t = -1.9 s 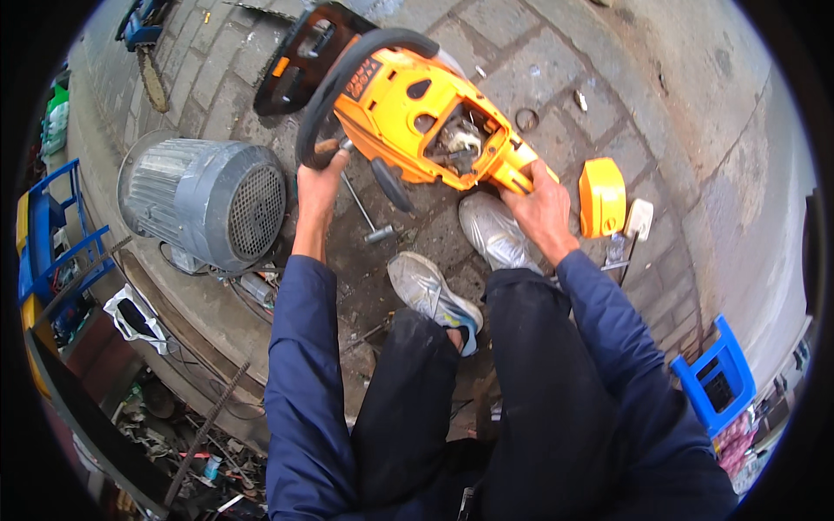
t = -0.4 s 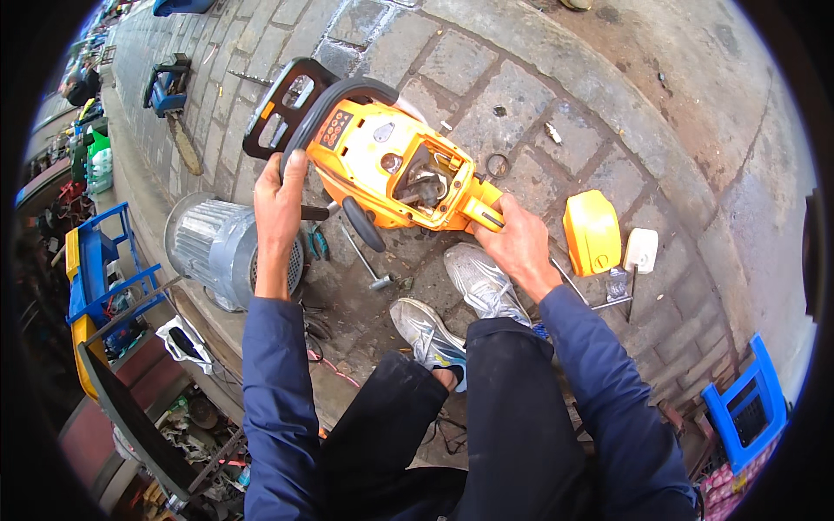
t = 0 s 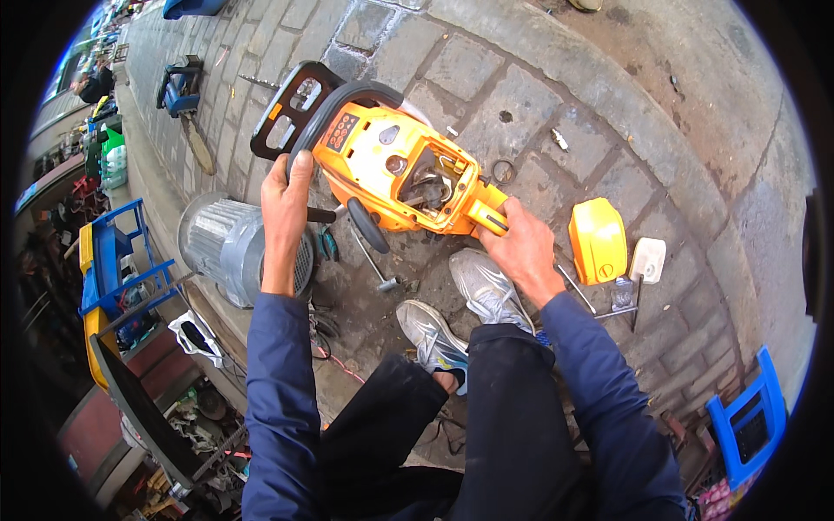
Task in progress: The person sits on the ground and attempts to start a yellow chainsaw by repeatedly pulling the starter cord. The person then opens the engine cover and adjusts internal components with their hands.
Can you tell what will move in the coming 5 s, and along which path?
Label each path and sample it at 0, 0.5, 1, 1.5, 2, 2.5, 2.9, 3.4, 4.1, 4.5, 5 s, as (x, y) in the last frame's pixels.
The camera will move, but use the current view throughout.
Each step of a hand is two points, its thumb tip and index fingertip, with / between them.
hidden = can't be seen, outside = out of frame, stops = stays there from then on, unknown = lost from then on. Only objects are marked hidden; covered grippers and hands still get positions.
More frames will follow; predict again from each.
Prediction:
yellow chainsaw: (392, 160) (392, 161) (387, 170) (389, 172) (390, 187) stops
black starter cord handle: (367, 225) (367, 225) (367, 225) (367, 225) (363, 253) (332, 272) (303, 291) (312, 287) (325, 282) (323, 278) (320, 272)
left hand: (303, 151)/(308, 174) (303, 150)/(309, 172) (295, 163)/(302, 183) (302, 182)/(311, 201) (344, 171)/(333, 173) unknown
right hand: (486, 228)/(502, 214) (483, 231)/(498, 215) (476, 236)/(494, 220) (395, 285)/(395, 242) (367, 270)/(382, 252) (249, 453)/(245, 433) (322, 307)/(329, 292) (268, 414)/(267, 398) (350, 296)/(356, 284) (177, 484)/(186, 476) (342, 289)/(348, 273)

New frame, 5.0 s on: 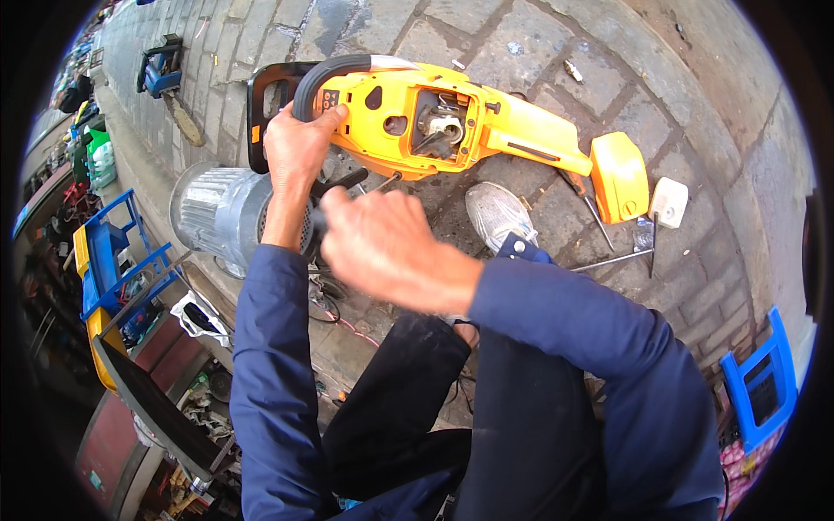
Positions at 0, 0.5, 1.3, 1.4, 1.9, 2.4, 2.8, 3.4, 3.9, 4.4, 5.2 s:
black starter cord handle: (319, 221) hidden hidden hidden hidden hidden (213, 404) (375, 204) (388, 188) stops
spark plug: (573, 70) (573, 70) (573, 70) (573, 70) (573, 70) (573, 70) (573, 70) (573, 70) (573, 70) (586, 71) (628, 78)
left hand: (341, 110)/(322, 109) (336, 117)/(318, 115) (339, 111)/(321, 110) (340, 111)/(321, 111) (336, 112)/(318, 109) (339, 109)/(321, 108) (333, 113)/(316, 111) (335, 113)/(318, 111) (340, 109)/(324, 106) (338, 106)/(324, 110) (341, 88)/(329, 92)
right hand: (346, 236)/(351, 218) (251, 321)/(252, 295) (235, 346)/(236, 321) (338, 240)/(341, 222) (218, 444)/(220, 423) (380, 215)/(385, 201) (233, 452)/(235, 437) (397, 226)/(383, 196) (585, 76)/(596, 72) (590, 80)/(598, 80) (635, 66)/(633, 61)

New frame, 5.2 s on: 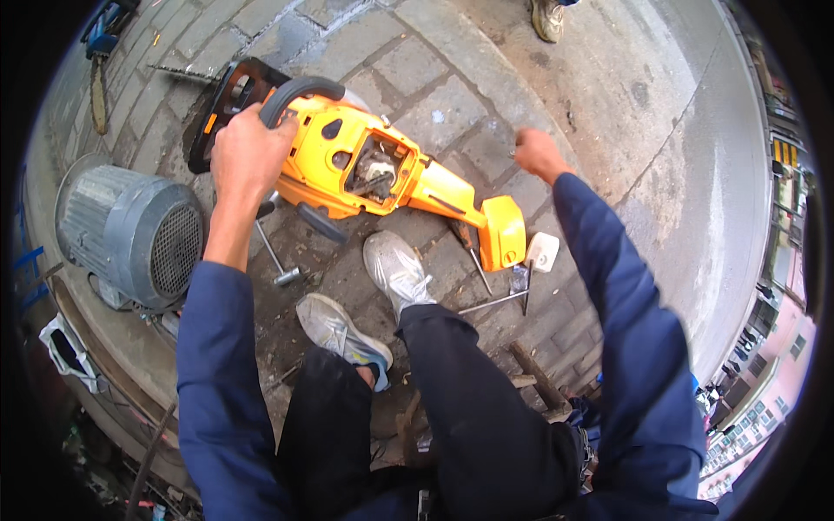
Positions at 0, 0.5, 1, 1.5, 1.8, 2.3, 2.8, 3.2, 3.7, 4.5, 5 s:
yellow chainsaw: (341, 152) (339, 153) (339, 153) (346, 148) (319, 160) stops
spark plug: (515, 154) hidden hidden hidden (487, 147) (321, 246) (322, 261) (305, 226) (352, 206) (360, 206) (343, 203)
black spark plug cap: hidden hidden hidden hidden hidden hidden hidden (378, 192) (387, 208) (388, 212) (371, 207)
left hand: (292, 117)/(271, 118) (290, 117)/(267, 118) (286, 117)/(264, 121) (298, 109)/(277, 115) (285, 124)/(256, 121) (333, 298)/(314, 249) (338, 275)/(327, 252) (320, 243)/(309, 220) (363, 226)/(356, 205) (368, 223)/(363, 206) (356, 220)/(348, 207)
right hand: (521, 144)/(519, 141) (512, 153)/(516, 148) (517, 154)/(517, 150) (528, 168)/(533, 161) (512, 149)/(512, 151) (355, 245)/(358, 237) (353, 257)/(358, 255) (377, 211)/(392, 189) (396, 219)/(390, 195) (399, 220)/(388, 199) (384, 218)/(374, 195)

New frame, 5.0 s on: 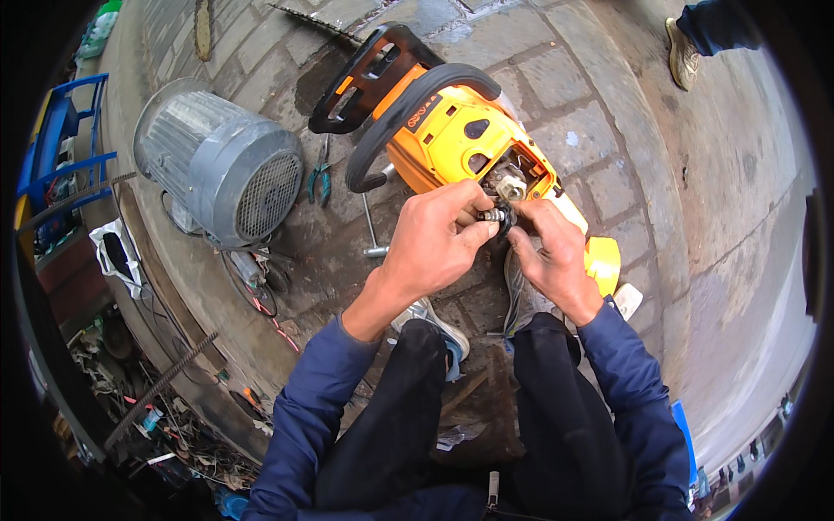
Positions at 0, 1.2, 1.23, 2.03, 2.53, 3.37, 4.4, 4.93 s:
black starter cord handle: hidden hidden hidden (437, 214) (442, 218) (447, 208) (442, 209) (473, 172)
spark plug: (493, 215) (501, 185) (501, 184) (536, 200) (532, 209) (535, 211) (519, 211) (544, 189)
black spark plug cap: (507, 218) (512, 196) (513, 195) (532, 212) (526, 220) (529, 220) (515, 220) (545, 198)
left hand: (490, 227)/(486, 211) (469, 210)/(462, 175) (464, 210)/(458, 177) (453, 221)/(430, 200) (461, 223)/(445, 207) (464, 213)/(464, 209) (459, 213)/(459, 209) (498, 180)/(495, 171)
right hand: (514, 233)/(515, 208) (516, 213)/(521, 186) (516, 212)/(522, 186) (521, 223)/(531, 222) (514, 228)/(527, 219) (515, 230)/(529, 216) (508, 233)/(525, 219) (539, 206)/(546, 198)

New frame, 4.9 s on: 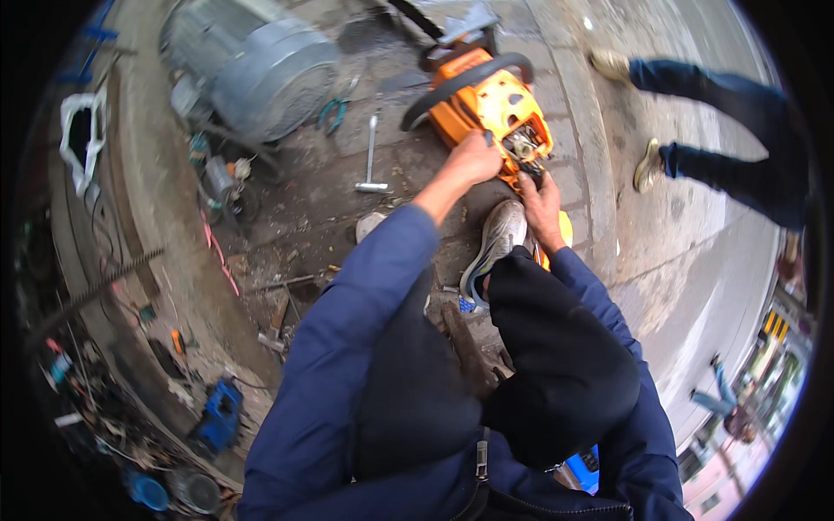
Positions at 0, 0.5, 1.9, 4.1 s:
black starter cord handle: (489, 139) (494, 148) (481, 159) hidden

